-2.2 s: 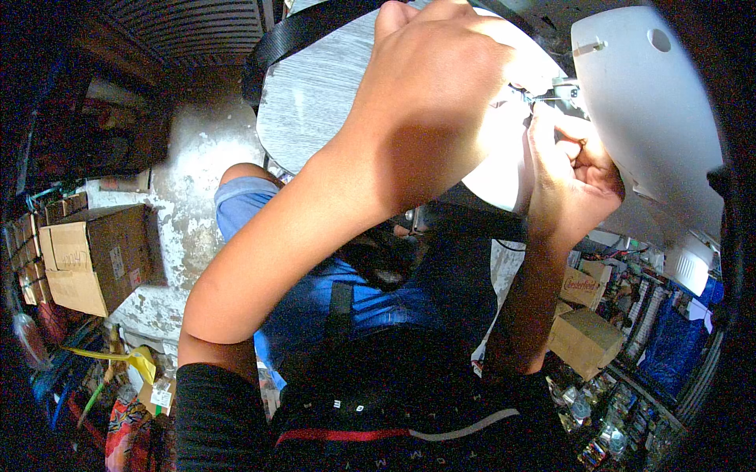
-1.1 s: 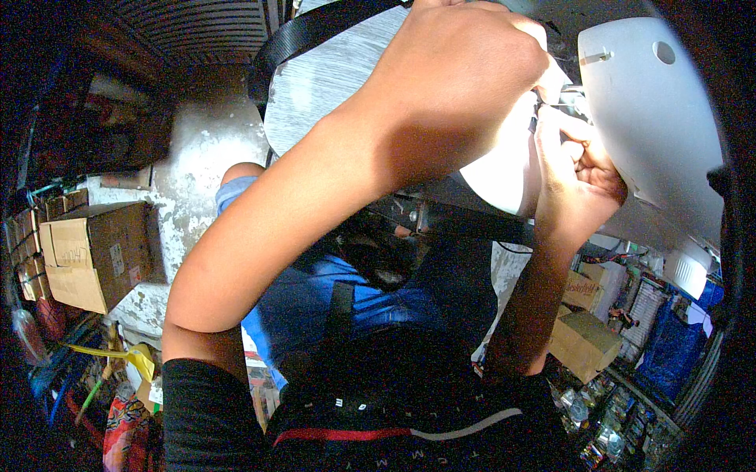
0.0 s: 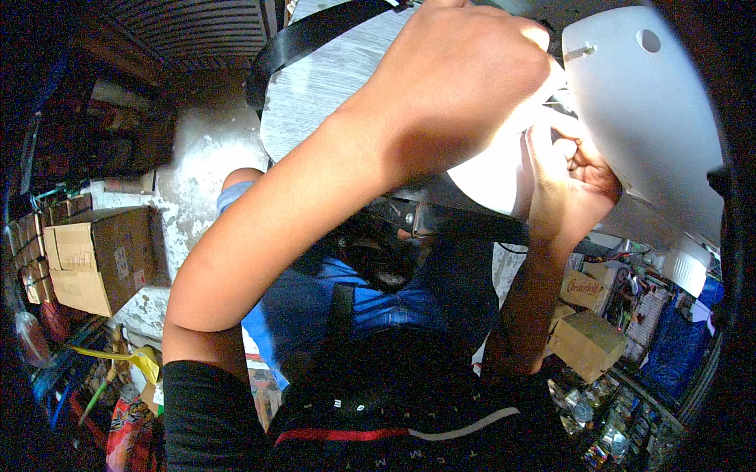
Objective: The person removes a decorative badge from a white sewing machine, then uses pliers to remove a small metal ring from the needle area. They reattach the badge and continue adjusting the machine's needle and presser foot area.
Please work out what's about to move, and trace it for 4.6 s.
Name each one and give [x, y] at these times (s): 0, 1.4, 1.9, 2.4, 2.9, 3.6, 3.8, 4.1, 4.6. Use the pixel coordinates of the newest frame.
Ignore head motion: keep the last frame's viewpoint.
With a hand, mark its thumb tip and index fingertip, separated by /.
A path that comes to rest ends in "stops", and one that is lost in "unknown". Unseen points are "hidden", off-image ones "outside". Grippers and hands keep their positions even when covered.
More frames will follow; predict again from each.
left hand: [507, 81]/[515, 77] [521, 92]/[528, 84] [506, 125]/[525, 85] [493, 170]/[495, 146] [471, 160]/[477, 138] outside outside [526, 13]/outside outside
right hand: [534, 125]/[542, 117] [540, 133]/[550, 121] [544, 172]/[557, 154] [545, 105]/[544, 97] [591, 115]/[580, 91] [591, 133]/[592, 112] [592, 130]/[591, 108] [591, 128]/[588, 108] [598, 133]/[591, 96]

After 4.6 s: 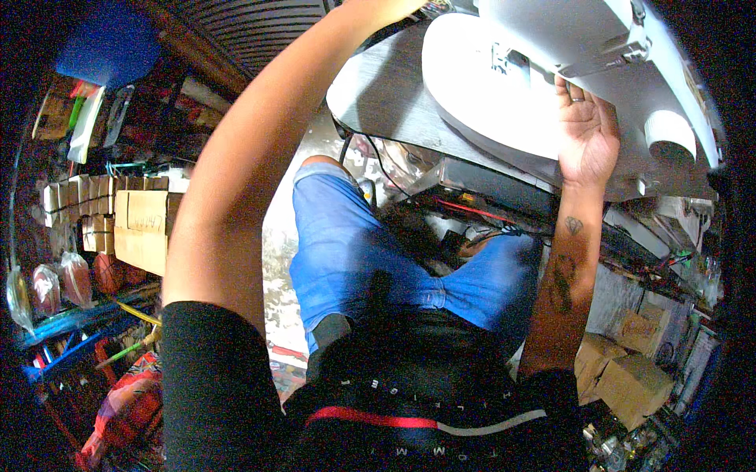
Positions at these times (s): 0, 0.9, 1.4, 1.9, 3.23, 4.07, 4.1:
round medal with black ribbon strap: hidden hidden [427, 5] [420, 3] [487, 340] [481, 331] [477, 328]
left hand: outside [496, 35]/[501, 25] [415, 6]/[401, 3] [417, 20]/[400, 11] [495, 357]/[518, 301] [461, 360]/[465, 317] [460, 357]/[457, 317]
right hand: [602, 95]/[591, 66] [611, 107]/[595, 89] [612, 109]/[598, 77] [586, 104]/[580, 87] [629, 297]/[629, 279] [471, 354]/[479, 339] [473, 350]/[481, 336]

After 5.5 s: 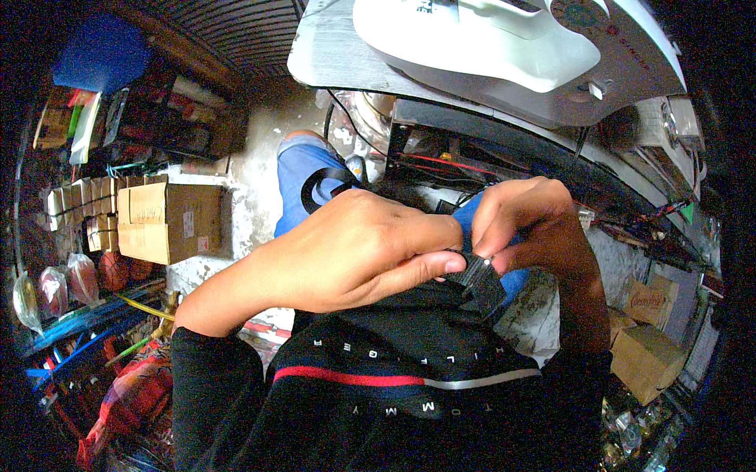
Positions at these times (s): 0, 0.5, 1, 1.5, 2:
round medal with black ribbon strap: [476, 271] [486, 240] [502, 236] [496, 217] [463, 59]
left hand: [452, 274]/[432, 257] [450, 256]/[431, 241] [454, 249]/[434, 229] [447, 232]/[425, 225] [418, 35]/[410, 40]
right hand: [487, 283]/[487, 257] [472, 258]/[480, 241] [480, 250]/[486, 233] [471, 237]/[471, 218] [449, 78]/[452, 26]

